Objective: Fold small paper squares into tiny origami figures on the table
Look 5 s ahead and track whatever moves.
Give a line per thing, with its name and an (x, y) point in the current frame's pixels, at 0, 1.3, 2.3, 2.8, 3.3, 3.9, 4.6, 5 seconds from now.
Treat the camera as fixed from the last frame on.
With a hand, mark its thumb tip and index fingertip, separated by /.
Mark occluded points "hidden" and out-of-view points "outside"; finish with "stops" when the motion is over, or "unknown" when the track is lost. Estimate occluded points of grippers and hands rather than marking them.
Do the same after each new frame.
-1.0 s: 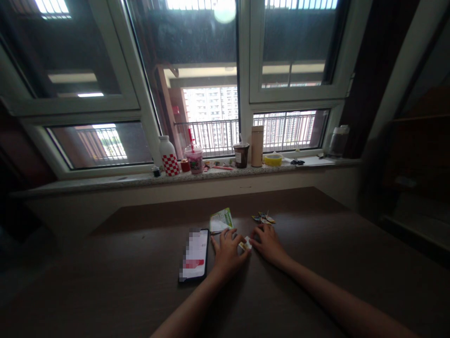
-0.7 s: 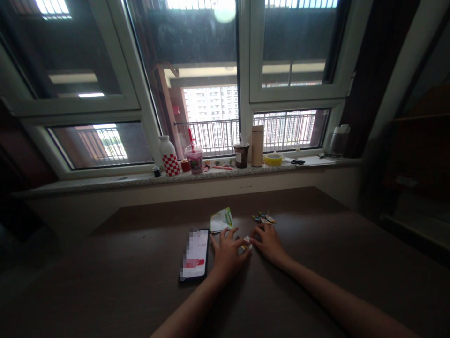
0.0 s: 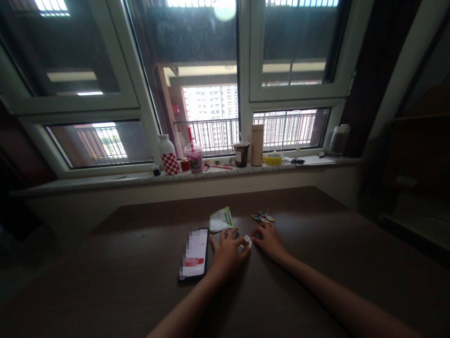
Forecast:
right hand: (253, 238)/(252, 236) (250, 248)/(252, 239) (251, 244)/(251, 238) (250, 251)/(251, 239) (251, 244)/(252, 239) (253, 237)/(254, 237) (252, 239)/(253, 237) (250, 247)/(252, 238)

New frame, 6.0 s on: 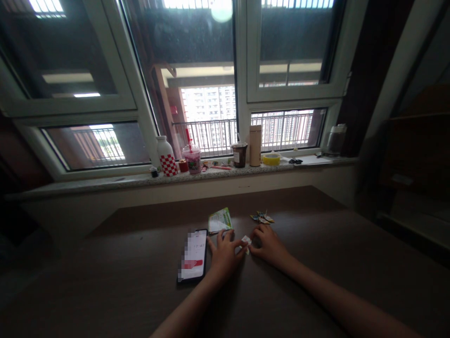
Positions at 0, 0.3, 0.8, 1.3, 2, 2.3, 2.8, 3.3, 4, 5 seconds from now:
right hand: (250, 246)/(251, 239) (251, 242)/(251, 238) (251, 238)/(249, 236) (251, 236)/(252, 233) (250, 237)/(252, 234) (251, 243)/(252, 235) (251, 249)/(251, 238) (252, 245)/(252, 237) (250, 240)/(252, 236) (250, 240)/(249, 239)

